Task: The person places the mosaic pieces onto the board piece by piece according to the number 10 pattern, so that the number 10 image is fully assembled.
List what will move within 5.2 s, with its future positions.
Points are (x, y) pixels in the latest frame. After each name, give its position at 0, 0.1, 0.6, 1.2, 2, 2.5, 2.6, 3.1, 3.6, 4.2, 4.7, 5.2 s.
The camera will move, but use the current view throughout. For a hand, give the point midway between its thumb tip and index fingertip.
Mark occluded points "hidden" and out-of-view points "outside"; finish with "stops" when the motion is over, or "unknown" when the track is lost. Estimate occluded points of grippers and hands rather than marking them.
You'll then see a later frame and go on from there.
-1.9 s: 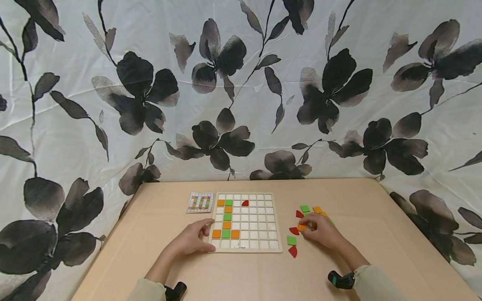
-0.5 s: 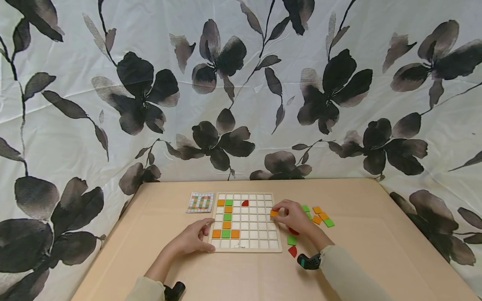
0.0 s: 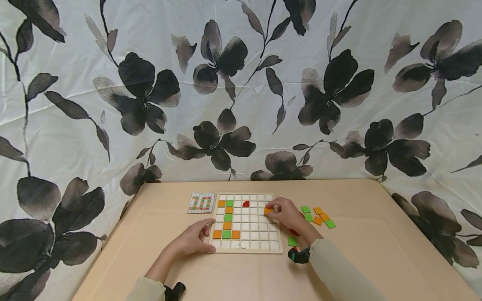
orange square tile: (268, 211) (266, 211) (259, 207) (254, 205) stops
right hand: (264, 213) (263, 212) (256, 209) (251, 206) (251, 206) (252, 203) (254, 204) (266, 204) (283, 209) (296, 217) stops

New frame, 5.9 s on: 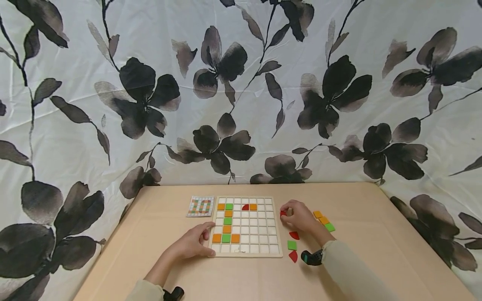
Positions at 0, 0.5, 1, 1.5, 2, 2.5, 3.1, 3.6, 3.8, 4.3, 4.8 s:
red quarter-circle tile: (283, 213) (273, 210) (266, 208) (263, 207) stops
right hand: (279, 216) (268, 214) (262, 211) (260, 209) (258, 210) (260, 209) (268, 212) (282, 215) (289, 218) (300, 223) (306, 224)

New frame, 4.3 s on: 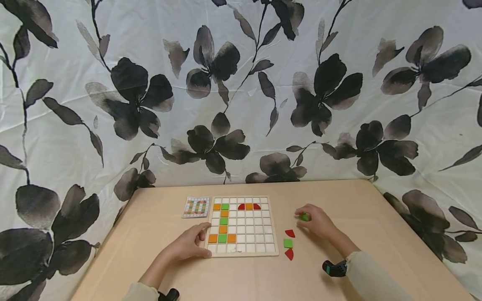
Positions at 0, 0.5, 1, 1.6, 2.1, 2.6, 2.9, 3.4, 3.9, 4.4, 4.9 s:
green square tile: (306, 218) (303, 218) (300, 220) (290, 219) (277, 216) (264, 215) (261, 214) (258, 215) stops
right hand: (296, 221) (301, 222) (299, 224) (289, 222) (275, 219) (262, 217) (259, 216) (255, 216) (256, 216) (265, 214) (278, 215)

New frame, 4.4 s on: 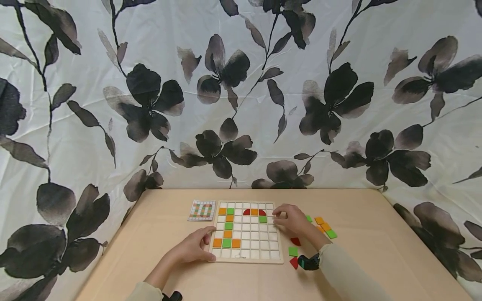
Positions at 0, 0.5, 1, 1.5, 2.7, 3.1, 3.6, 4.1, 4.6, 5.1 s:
green square tile: (308, 218) (308, 218) (308, 218) (308, 220) (299, 221) (293, 219) (282, 218) (275, 218) (267, 217) (260, 218)
right hand: (271, 220) (284, 221) (297, 223) (303, 222) (299, 224) (292, 223) (279, 221) (273, 221) (265, 220) (258, 220)

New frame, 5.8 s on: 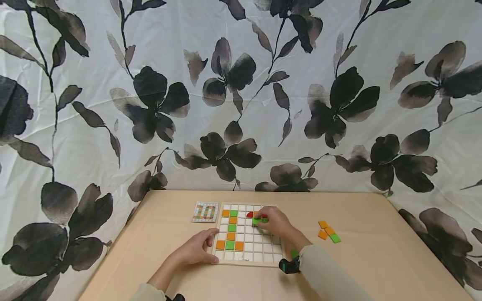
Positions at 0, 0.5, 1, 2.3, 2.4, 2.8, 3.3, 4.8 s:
right hand: (254, 223) (250, 225) (248, 224) (253, 222) (256, 222) (264, 222) (273, 224) (315, 235)

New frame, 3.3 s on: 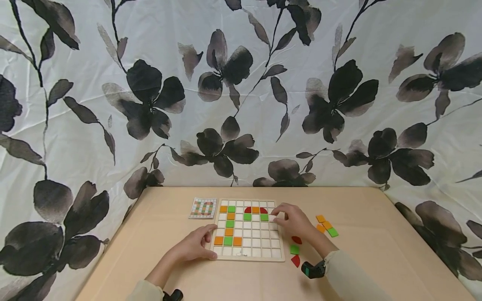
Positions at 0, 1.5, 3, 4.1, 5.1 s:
orange square tile: (321, 228) (321, 228) (308, 228) (282, 222) (266, 227)
right hand: (271, 220) (312, 230) (307, 230) (280, 225) (264, 229)

